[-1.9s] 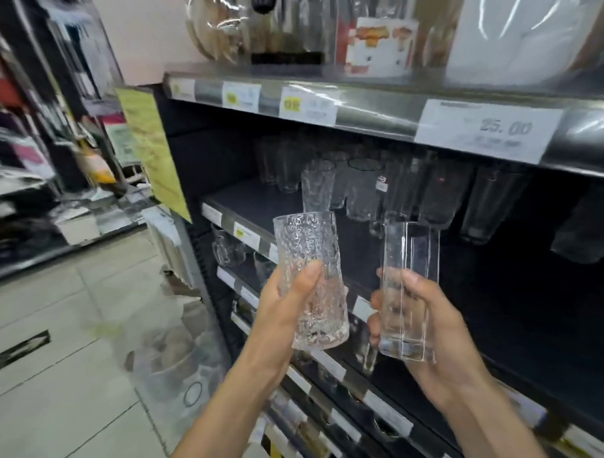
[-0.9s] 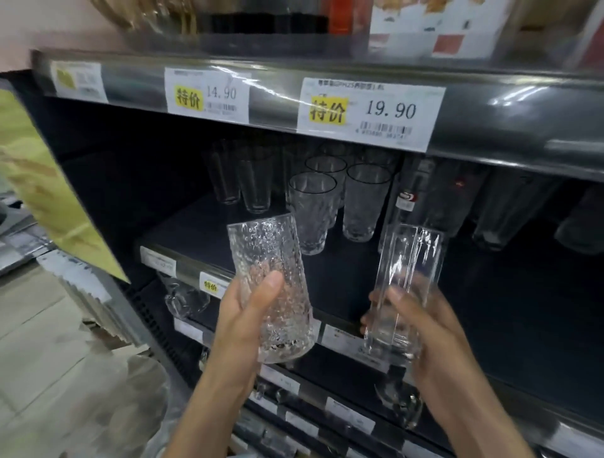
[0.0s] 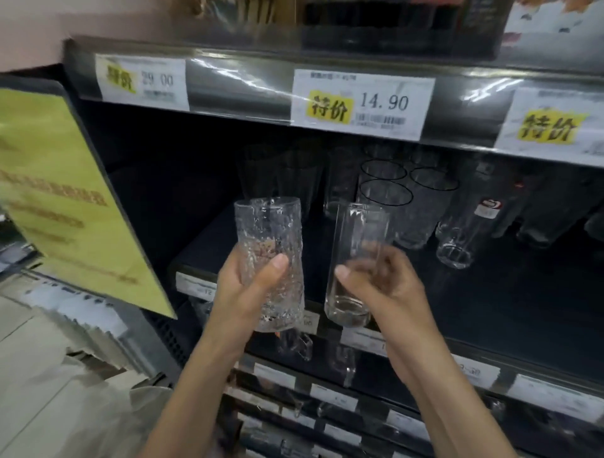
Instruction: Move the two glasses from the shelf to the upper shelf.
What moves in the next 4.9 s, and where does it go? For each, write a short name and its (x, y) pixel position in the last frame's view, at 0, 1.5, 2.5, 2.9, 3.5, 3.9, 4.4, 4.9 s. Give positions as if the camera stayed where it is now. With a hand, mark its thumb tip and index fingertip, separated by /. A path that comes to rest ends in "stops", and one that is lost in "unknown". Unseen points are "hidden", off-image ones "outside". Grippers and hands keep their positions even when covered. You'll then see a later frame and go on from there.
bark-textured clear glass: (271, 263) (239, 230) (243, 233) (242, 233) (240, 229) (290, 245) (509, 286) (556, 278)
tall faceted clear glass: (357, 264) (323, 220) (329, 199) stops
left hand: (285, 258)/(277, 238) (251, 231)/(240, 216) (253, 236)/(241, 218) (254, 238)/(241, 219) (245, 235)/(244, 214) (303, 259)/(296, 226) (579, 302)/(525, 274) outside/(555, 265)
right hand: (335, 271)/(357, 245) (308, 242)/(334, 257) (328, 243)/(343, 238) (330, 250)/(339, 241) (298, 249)/(314, 262) (378, 303)/(397, 308) outside outside

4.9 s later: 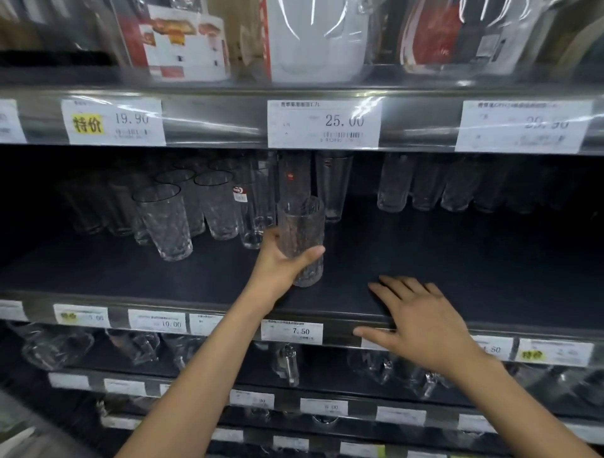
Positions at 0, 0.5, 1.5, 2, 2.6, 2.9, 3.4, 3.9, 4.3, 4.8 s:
bark-textured clear glass: (302, 241) (298, 241) (291, 209) stops
left hand: (321, 250)/(291, 230) (314, 262)/(280, 251) (300, 235)/(287, 241) (300, 229)/(296, 248) (301, 224)/(297, 246) (302, 224)/(296, 245) (365, 259)/(360, 266) (400, 215)/(389, 210) (407, 193)/(380, 182) (407, 191)/(373, 178)
right hand: (357, 324)/(373, 287) (357, 322)/(378, 294) (358, 327)/(369, 280) (356, 327)/(370, 282) (357, 326)/(370, 281) (357, 325)/(369, 278) (373, 287)/(371, 275) (445, 220)/(448, 224) (435, 197)/(437, 195) (417, 187)/(436, 187)

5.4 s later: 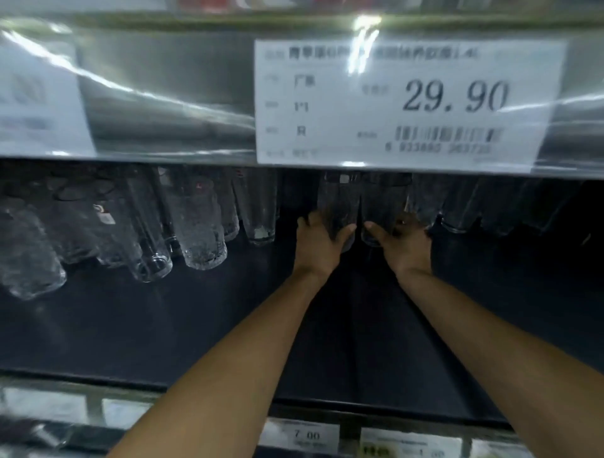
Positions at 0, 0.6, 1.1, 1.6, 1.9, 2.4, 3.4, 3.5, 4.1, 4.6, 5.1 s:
bark-textured clear glass with white label: (338, 210) (335, 282) (230, 339) outside outside outside outside outside outside outside outside
hammered gold-rimmed tumbler: (385, 208) (409, 279) (368, 316) outside outside outside outside outside outside outside outside
left hand: (354, 225)/(324, 212) (355, 324)/(337, 279) (255, 369)/(215, 298) outside outside outside outside outside outside outside outside
right hand: (366, 221)/(385, 217) (375, 313)/(389, 273) (334, 365)/(327, 283) outside outside outside outside outside outside outside outside

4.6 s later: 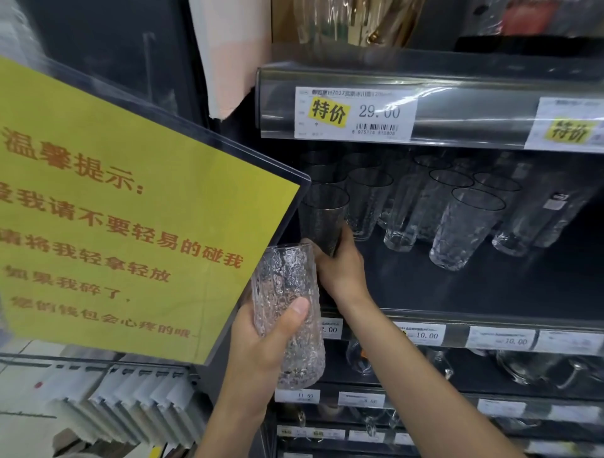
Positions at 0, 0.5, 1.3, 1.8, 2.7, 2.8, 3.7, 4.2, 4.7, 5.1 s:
bark-textured clear glass with white label: (288, 316) (292, 312) (518, 306) outside (578, 253) (573, 249) (544, 229) stops
hammered gold-rimmed tumbler: (324, 222) (319, 222) (310, 228) (310, 228) (310, 228) (310, 228) (310, 228) (310, 228) hidden hidden
left hand: (313, 297)/(292, 276) (320, 291)/(304, 273) (602, 287)/(545, 269) outside outside/(594, 256) outside/(588, 257) outside/(553, 244) (599, 255)/(556, 243) (595, 255)/(555, 244) (594, 254)/(558, 247)
right hand: (306, 239)/(326, 218) (322, 251)/(344, 228) (594, 325)/(565, 287) outside outside outside outside outside outside outside

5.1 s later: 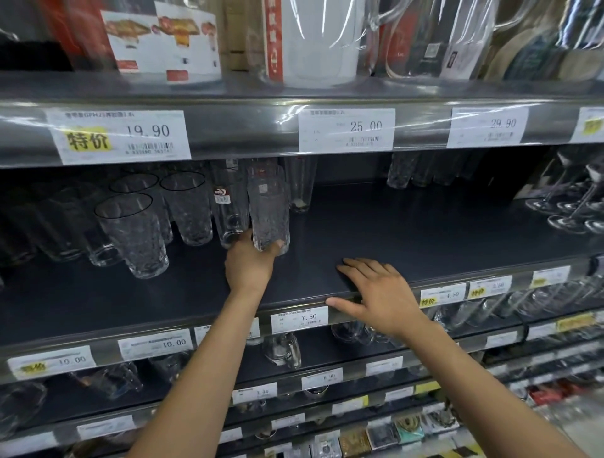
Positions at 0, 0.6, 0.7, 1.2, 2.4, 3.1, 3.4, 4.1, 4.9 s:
diamond-patterned gold-rimmed glass: (401, 169) (401, 169) (401, 169) (401, 169) (405, 162) (388, 161) (395, 165) (446, 202) outside
tall hammered glass with red sticker: hidden hidden hidden hidden (486, 155) (475, 148) (482, 151) (522, 185) (595, 290)
left hand: (277, 239)/(262, 235) (327, 274)/(334, 269) (362, 280)/(371, 276) (506, 289)/(518, 287) (423, 184)/(403, 179) (410, 170)/(383, 165) (421, 173)/(395, 171) (479, 210)/(456, 202) outside/(562, 361)
right hand: (330, 295)/(342, 267) (422, 295)/(419, 279) (463, 310)/(461, 293) outside/(603, 310) (481, 179)/(486, 178) (463, 164)/(477, 158) (470, 170)/(486, 163) (509, 206)/(511, 202) outside/(566, 307)

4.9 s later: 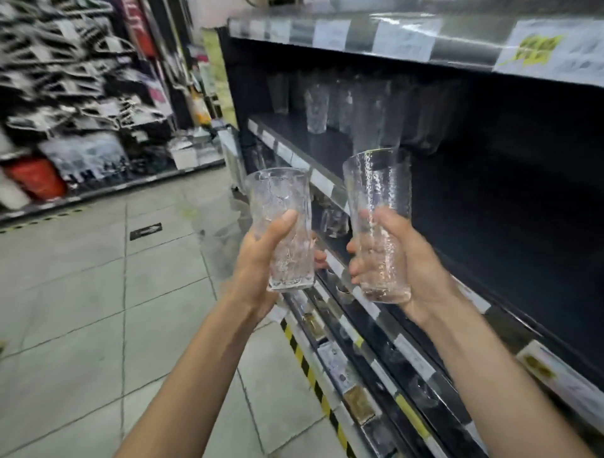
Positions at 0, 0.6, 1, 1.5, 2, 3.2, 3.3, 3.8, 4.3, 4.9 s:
diamond-patterned gold-rimmed glass: (282, 229) (147, 190) (143, 163) (178, 123) (232, 109) (285, 117) (293, 118) (317, 124) (322, 129) (320, 121)
tall hammered glass with red sticker: (379, 227) (207, 169) (196, 145) (215, 117) (254, 106) (279, 124) (286, 124) (335, 127) (346, 135) (368, 139)
left hand: (303, 219)/(309, 229) (148, 172)/(169, 181) (142, 147)/(162, 157) (172, 99)/(189, 115) (226, 90)/(242, 102) (260, 85)/(296, 103) (267, 85)/(300, 99) (304, 114)/(315, 110) (311, 124)/(317, 113) (308, 126)/(304, 121)
right hand: (372, 212)/(355, 224) (189, 160)/(198, 167) (185, 139)/(188, 144) (202, 105)/(212, 114) (250, 103)/(254, 103) (272, 112)/(296, 120) (279, 111)/(303, 119) (323, 123)/(347, 123) (331, 135)/(358, 132) (345, 150)/(372, 152)

